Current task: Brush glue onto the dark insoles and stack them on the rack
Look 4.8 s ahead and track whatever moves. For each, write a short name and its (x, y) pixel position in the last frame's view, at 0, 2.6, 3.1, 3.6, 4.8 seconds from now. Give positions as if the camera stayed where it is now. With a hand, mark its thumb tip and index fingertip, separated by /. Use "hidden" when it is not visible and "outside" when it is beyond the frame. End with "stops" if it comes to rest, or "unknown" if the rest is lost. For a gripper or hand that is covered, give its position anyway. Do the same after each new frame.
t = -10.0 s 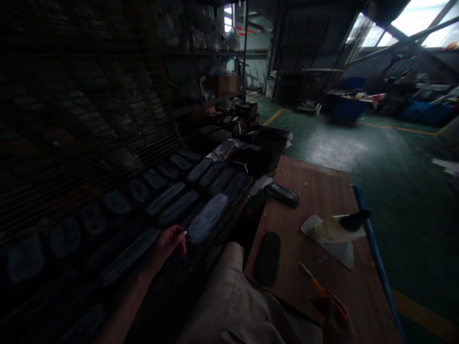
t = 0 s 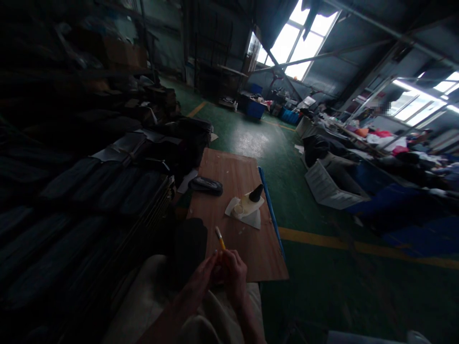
orange-handled glue brush: (222, 245) hidden (215, 228) (200, 224) (194, 276)
left hand: (217, 255)/(224, 256) (183, 278)/(181, 282) (182, 271)/(175, 280) (180, 270)/(176, 277) (178, 269)/(175, 278)

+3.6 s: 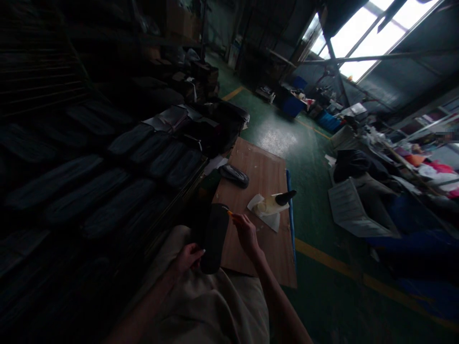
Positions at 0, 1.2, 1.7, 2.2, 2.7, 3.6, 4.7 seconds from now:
orange-handled glue brush: (232, 214) (224, 261) (228, 219) (222, 225) (218, 237) (227, 212) (225, 229)
right hand: (235, 221)/(231, 217) (230, 266)/(225, 261) (232, 224)/(228, 220) (229, 227)/(223, 224) (225, 244)/(219, 242) (233, 220)/(228, 217) (228, 238)/(223, 235)

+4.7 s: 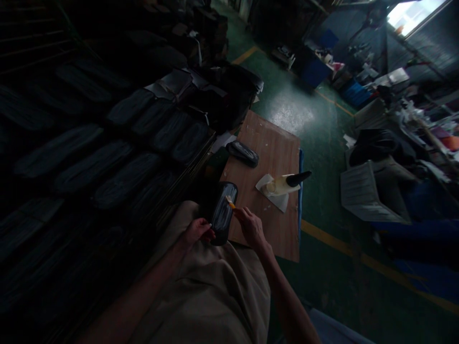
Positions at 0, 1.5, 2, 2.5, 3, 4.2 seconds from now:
orange-handled glue brush: (233, 206) (250, 228) (249, 213) (242, 191) (239, 191) (234, 186)
dark insole: (224, 213) (152, 193) stops
left hand: (213, 224)/(209, 226) (123, 210)/(117, 213) (156, 221)/(148, 222) (214, 220)/(209, 223) stops
right hand: (236, 216)/(231, 212) (259, 237)/(256, 229) (256, 222)/(252, 215) (247, 200)/(241, 195) (244, 199)/(238, 194) (239, 194)/(234, 189)

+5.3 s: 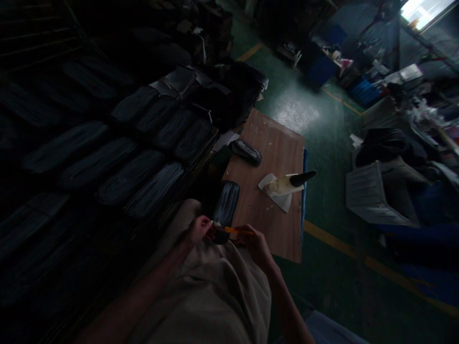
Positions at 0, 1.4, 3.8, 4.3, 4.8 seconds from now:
orange-handled glue brush: (228, 229) (238, 191) hidden hidden (250, 216)
dark insole: (224, 210) (225, 211) outside outside outside
left hand: (216, 219)/(211, 223) (215, 220)/(209, 223) outside unknown
right hand: (241, 233)/(236, 230) (242, 199)/(237, 196) unknown

